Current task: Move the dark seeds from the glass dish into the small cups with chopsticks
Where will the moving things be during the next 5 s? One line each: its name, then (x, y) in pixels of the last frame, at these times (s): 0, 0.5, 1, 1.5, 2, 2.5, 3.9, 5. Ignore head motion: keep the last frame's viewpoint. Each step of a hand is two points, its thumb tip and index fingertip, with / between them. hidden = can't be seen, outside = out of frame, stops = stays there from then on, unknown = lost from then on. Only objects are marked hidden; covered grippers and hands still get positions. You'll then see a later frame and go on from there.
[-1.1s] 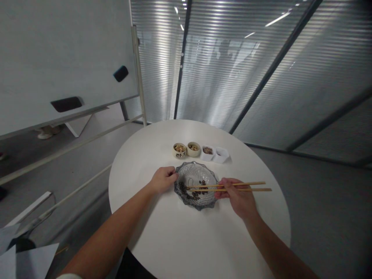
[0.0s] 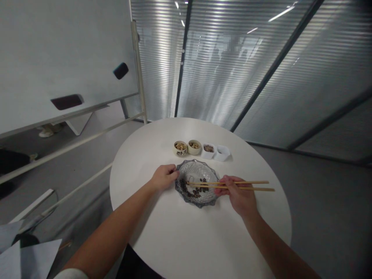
pair of wooden chopsticks: (229, 185) (224, 183) (223, 184) (259, 173) (265, 155) (228, 185) (223, 183) (224, 184)
dark seed: hidden hidden hidden (205, 161) (223, 148) hidden hidden hidden
right hand: (223, 176)/(220, 181) (217, 175)/(215, 179) (216, 175)/(213, 180) (252, 163)/(249, 167) (259, 146)/(256, 151) (221, 177)/(217, 182) (216, 174)/(214, 180) (217, 174)/(214, 180)

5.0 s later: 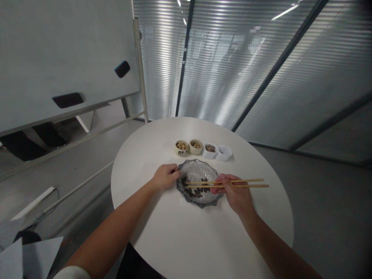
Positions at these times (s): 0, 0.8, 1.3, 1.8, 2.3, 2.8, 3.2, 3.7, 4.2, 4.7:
pair of wooden chopsticks: (226, 184) (268, 157) (250, 184) (248, 186) (250, 187) (249, 188) (248, 189) (284, 170) (272, 160) (253, 183)
dark seed: hidden hidden hidden hidden hidden hidden (203, 184) (224, 156) hidden hidden
right hand: (220, 174)/(216, 180) (262, 147)/(259, 153) (241, 174)/(237, 181) (238, 176)/(236, 182) (240, 178)/(238, 183) (239, 179)/(237, 184) (240, 177)/(236, 185) (273, 158)/(267, 165) (270, 151)/(263, 157) (243, 172)/(239, 178)

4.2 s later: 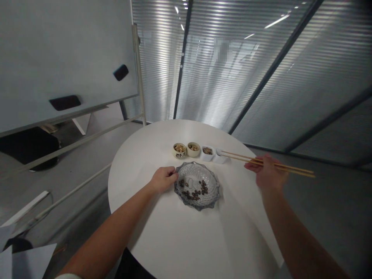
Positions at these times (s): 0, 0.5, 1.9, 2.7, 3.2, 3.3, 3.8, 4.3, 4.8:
pair of wooden chopsticks: (266, 163) (249, 185) (247, 189) (243, 183) (246, 184) (251, 183) (260, 159) (256, 181) (240, 186)
dark seed: hidden hidden hidden hidden (203, 179) (204, 175) (223, 151) hidden hidden
right hand: (264, 154)/(258, 160) (239, 174)/(235, 180) (236, 178)/(233, 184) (234, 172)/(230, 179) (241, 173)/(233, 182) (248, 171)/(238, 179) (258, 150)/(252, 155) (250, 169)/(242, 175) (233, 176)/(228, 181)

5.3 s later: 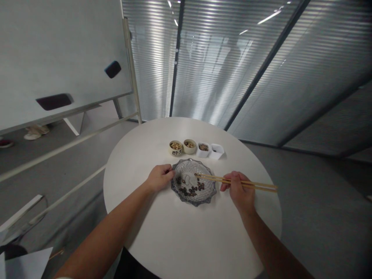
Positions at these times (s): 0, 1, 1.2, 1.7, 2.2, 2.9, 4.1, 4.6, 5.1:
pair of wooden chopsticks: (237, 181) (227, 176) (225, 176) (225, 177) (225, 178) (230, 181) (262, 174) (256, 161) (255, 191)
dark seed: hidden (188, 173) (188, 173) (188, 172) (188, 171) (191, 172) (214, 149) hidden hidden
right hand: (233, 171)/(225, 178) (223, 166)/(218, 173) (220, 166)/(216, 172) (221, 167)/(215, 175) (217, 170)/(214, 176) (222, 173)/(219, 178) (261, 164)/(252, 169) (250, 154)/(248, 156) (239, 185)/(238, 185)

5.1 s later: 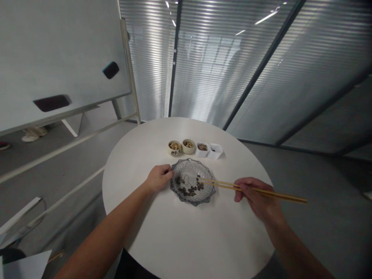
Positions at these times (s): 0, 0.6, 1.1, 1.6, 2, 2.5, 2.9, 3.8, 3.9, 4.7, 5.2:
pair of wooden chopsticks: (253, 190) (236, 191) (235, 191) (240, 193) (236, 193) (234, 192) (234, 191) (254, 159) (254, 161) (222, 187) (225, 188)
right hand: (238, 184)/(236, 184) (228, 182)/(224, 189) (228, 183)/(225, 188) (232, 185)/(227, 190) (226, 187)/(223, 192) (225, 184)/(220, 189) (228, 181)/(223, 188) (254, 150)/(247, 156) (256, 152)/(248, 157) (217, 177)/(211, 184) (223, 178)/(216, 185)

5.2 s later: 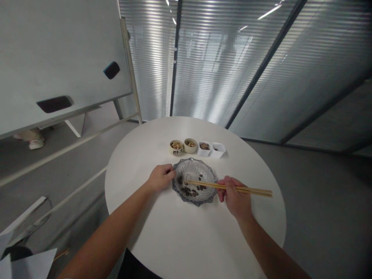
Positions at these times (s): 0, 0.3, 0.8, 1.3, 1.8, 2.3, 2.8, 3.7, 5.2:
pair of wooden chopsticks: (228, 188) (230, 191) (222, 185) (219, 182) (237, 178) (230, 184) (230, 193) (223, 180) (258, 154)
right hand: (226, 178)/(219, 185) (221, 184)/(218, 188) (213, 177)/(211, 183) (211, 172)/(208, 180) (233, 167)/(227, 175) (223, 175)/(220, 182) (220, 183)/(216, 192) (216, 171)/(214, 180) (256, 143)/(251, 150)

